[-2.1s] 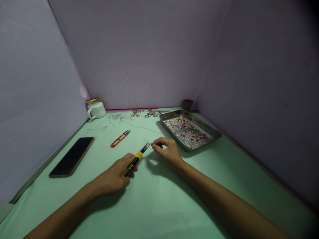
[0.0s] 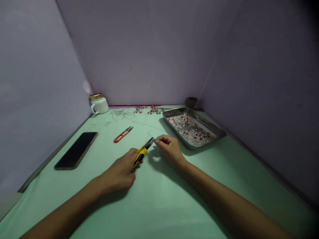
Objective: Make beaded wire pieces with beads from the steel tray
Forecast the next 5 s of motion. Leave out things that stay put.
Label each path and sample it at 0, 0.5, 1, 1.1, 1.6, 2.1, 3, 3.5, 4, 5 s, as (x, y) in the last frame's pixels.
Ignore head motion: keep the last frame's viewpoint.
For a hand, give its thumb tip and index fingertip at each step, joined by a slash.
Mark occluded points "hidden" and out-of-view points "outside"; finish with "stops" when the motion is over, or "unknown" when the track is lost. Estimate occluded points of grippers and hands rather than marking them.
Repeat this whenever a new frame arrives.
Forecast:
left hand: (130, 174)/(142, 164) (136, 169)/(144, 161) (132, 172)/(143, 151) (132, 175)/(145, 157) (132, 175)/(144, 160) unknown
right hand: (156, 142)/(157, 144) (156, 142)/(157, 147) (157, 140)/(154, 146) (156, 141)/(153, 147) (155, 142)/(153, 148) stops

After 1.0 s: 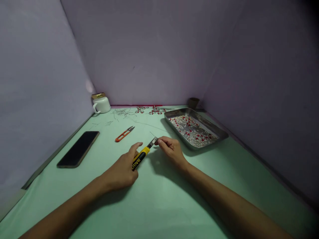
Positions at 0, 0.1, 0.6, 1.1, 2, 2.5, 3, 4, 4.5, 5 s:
left hand: (133, 172)/(144, 151) (133, 174)/(146, 157) (133, 175)/(145, 160) unknown

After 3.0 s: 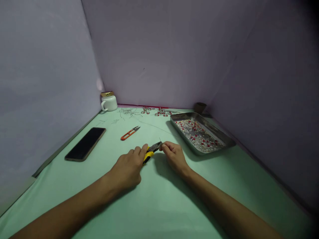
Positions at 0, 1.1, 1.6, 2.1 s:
left hand: (139, 170)/(148, 149) (139, 176)/(151, 163) (140, 176)/(152, 162) (141, 176)/(151, 165)

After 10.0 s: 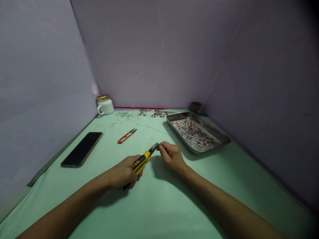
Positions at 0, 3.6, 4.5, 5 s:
left hand: (133, 185)/(142, 173) (134, 180)/(144, 169) (132, 184)/(148, 168) (134, 182)/(149, 168)
right hand: (160, 148)/(158, 153) (158, 149)/(159, 156) (163, 145)/(164, 150) (162, 146)/(164, 151)

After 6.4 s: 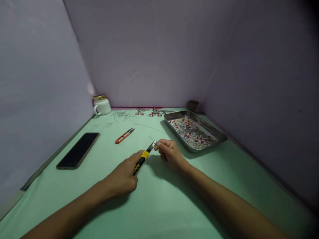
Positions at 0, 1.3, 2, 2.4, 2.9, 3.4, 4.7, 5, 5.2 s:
left hand: (134, 178)/(148, 161) (134, 183)/(143, 171) unknown

